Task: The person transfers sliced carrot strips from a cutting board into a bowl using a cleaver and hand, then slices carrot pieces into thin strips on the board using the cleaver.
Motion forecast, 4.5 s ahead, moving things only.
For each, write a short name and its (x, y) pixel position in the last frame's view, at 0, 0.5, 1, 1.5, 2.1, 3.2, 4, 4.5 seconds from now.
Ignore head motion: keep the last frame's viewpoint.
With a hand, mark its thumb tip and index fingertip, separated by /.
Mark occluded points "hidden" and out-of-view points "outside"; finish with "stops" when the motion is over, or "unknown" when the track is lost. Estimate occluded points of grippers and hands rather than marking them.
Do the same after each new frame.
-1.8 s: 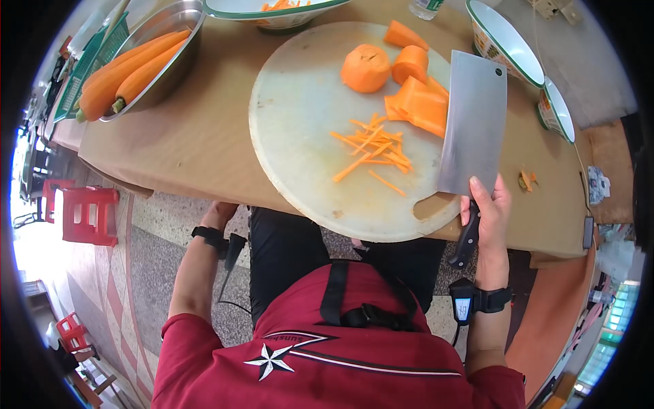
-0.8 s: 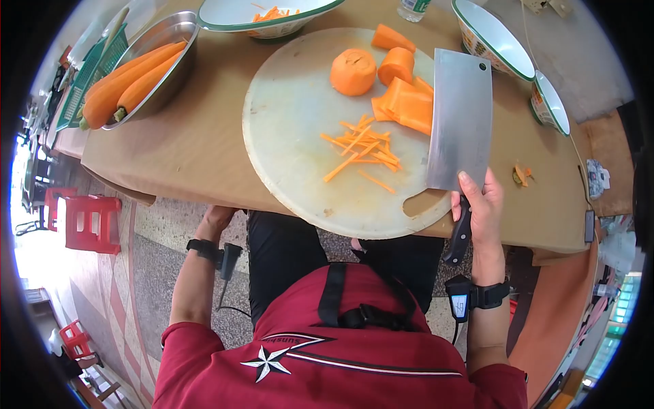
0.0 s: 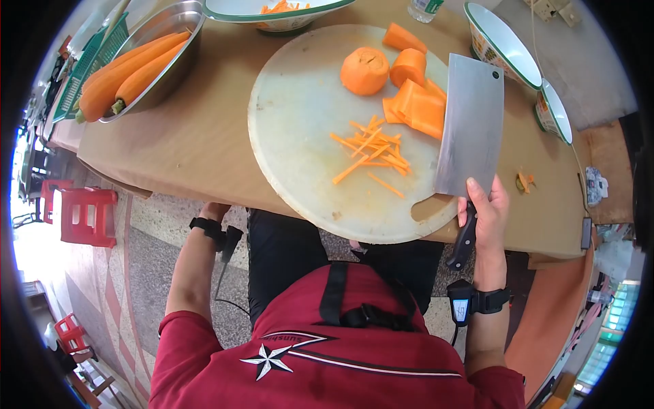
left hand: (237, 191)/(241, 178) (234, 194)/(240, 181) (243, 183)/(245, 166) (233, 200)/(237, 185) (240, 191)/(242, 178) (342, 391)/(360, 379) outside outside

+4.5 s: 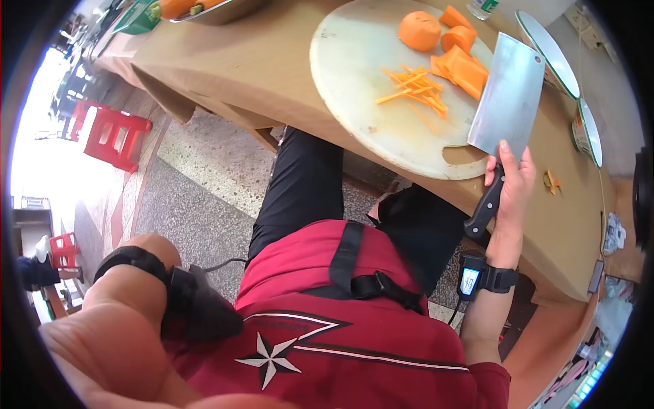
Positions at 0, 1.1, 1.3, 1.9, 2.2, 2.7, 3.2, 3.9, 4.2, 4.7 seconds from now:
steel cleaver with black handle: (503, 120) (502, 120) (503, 119) (512, 125) (516, 126) (514, 125) (500, 211) (466, 196) (452, 187) (448, 180)
bunch of thin carrot strips: (414, 88) (414, 88) (414, 88) (414, 88) (414, 88) (422, 96) (415, 94) (420, 101) (431, 118) (432, 117)
right hand: (505, 140)/(499, 137) (500, 144)/(493, 143) (499, 146)/(492, 143) (504, 146)/(497, 146) (514, 140)/(508, 141) (510, 138)/(505, 137) (515, 228)/(502, 216) (488, 208)/(469, 203) (467, 197)/(450, 193) (465, 210)/(458, 199)

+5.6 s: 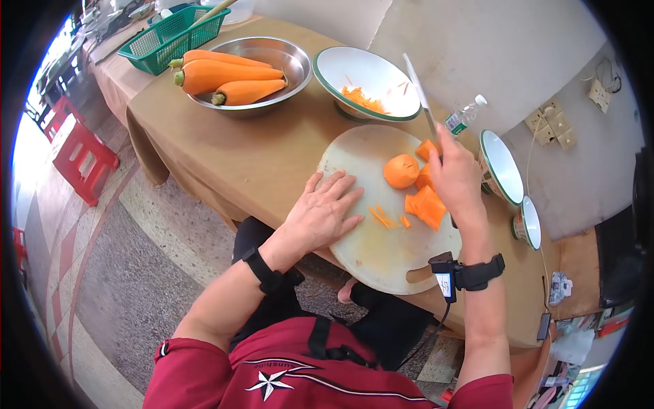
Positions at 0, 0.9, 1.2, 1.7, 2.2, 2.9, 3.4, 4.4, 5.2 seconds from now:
steel cleaver with black handle: (424, 107) (426, 200) (400, 244) (390, 248) (392, 250) (423, 249) (422, 249) (435, 306) (414, 293)
small bunch of thin carrot strips: (385, 217) (385, 217) (385, 217) (385, 217) (385, 217) (385, 217) (387, 225) (384, 223) (397, 238)
left hand: (358, 218)/(359, 190) (348, 219)/(352, 207) (375, 260)/(388, 247) (408, 267)/(409, 236) (403, 269)/(405, 232) (339, 201)/(342, 176) (362, 248)/(366, 214) (378, 221)/(388, 213) (389, 231)/(401, 221)
right hand: (434, 152)/(439, 124) (449, 244)/(434, 216) (396, 289)/(405, 254) (396, 294)/(402, 265) (399, 292)/(400, 261) (444, 291)/(441, 267) (437, 290)/(441, 264) (459, 320)/(449, 298) (433, 304)/(425, 280)

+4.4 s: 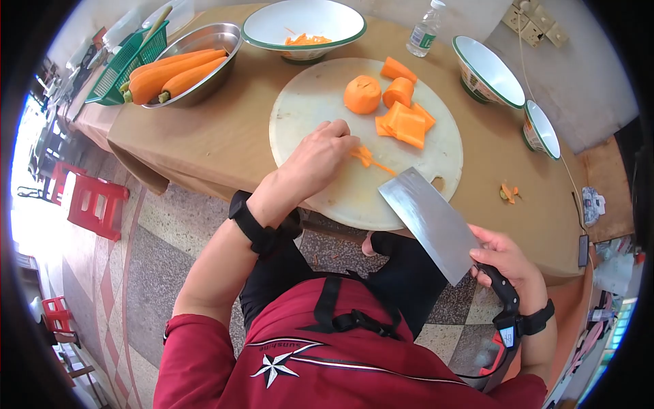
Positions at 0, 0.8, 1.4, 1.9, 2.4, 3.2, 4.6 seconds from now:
steel cleaver with black handle: (442, 239) (412, 227) (410, 228) (404, 218) (410, 74) (385, 80) (459, 187)
small bunch of thin carrot strips: (365, 156) (377, 167) (378, 168) (377, 160) (369, 8) (298, 39) hidden
left hand: (346, 154)/(357, 142) (356, 159)/(367, 146) (348, 157)/(351, 154) (318, 130)/(320, 114) (323, 147)/(317, 118) stops
right hand: (473, 252)/(459, 227) (435, 237)/(425, 210) (437, 238)/(427, 207) (434, 236)/(428, 202) (429, 93)/(424, 57) (431, 119)/(386, 90) (463, 197)/(461, 186)

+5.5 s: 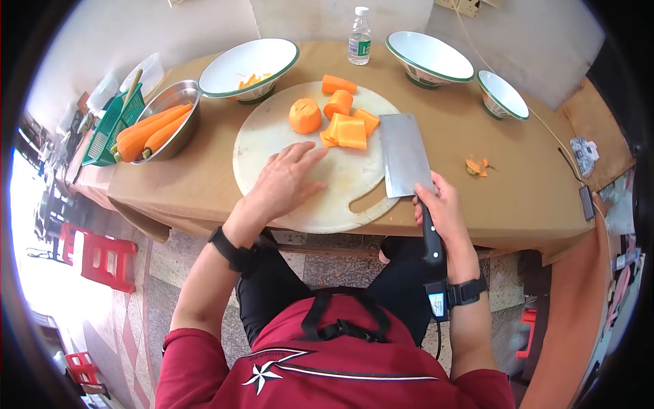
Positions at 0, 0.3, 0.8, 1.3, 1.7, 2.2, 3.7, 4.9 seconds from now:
steel cleaver with black handle: (410, 176) (409, 177) (449, 202) (524, 312) (456, 232) (399, 164) (396, 170) (396, 170)
left hand: (316, 184)/(321, 150) (239, 230)/(234, 176) unknown
right hand: (416, 186)/(414, 176) (417, 189)/(415, 175) (464, 224)/(462, 199) (531, 339)/(537, 313) (469, 260)/(469, 232) (403, 174)/(408, 163) (517, 245)/(517, 240) (520, 222)/(521, 218)

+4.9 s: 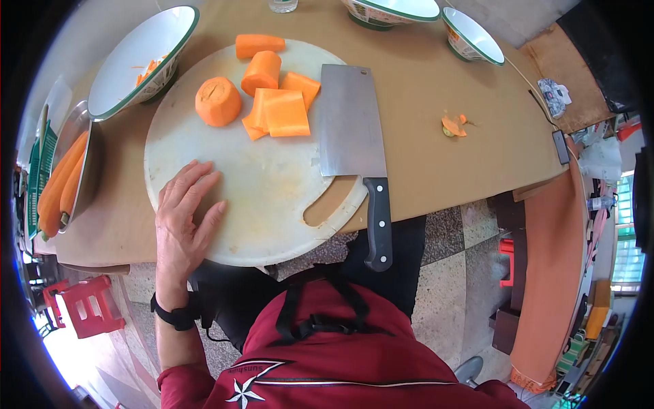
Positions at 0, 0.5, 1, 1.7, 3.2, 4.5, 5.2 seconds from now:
left hand: (220, 207)/(214, 177) (214, 206)/(211, 181) (228, 362)/(226, 351) outside/(258, 393) (247, 378)/(244, 372) (267, 176)/(268, 123) (274, 127)/(262, 89)
right hand: (507, 187)/(506, 180) (459, 307)/(460, 298) (420, 347)/(415, 342) (406, 353)/(395, 336) (406, 342)/(407, 333) (360, 192)/(379, 149) (339, 236)/(347, 174)

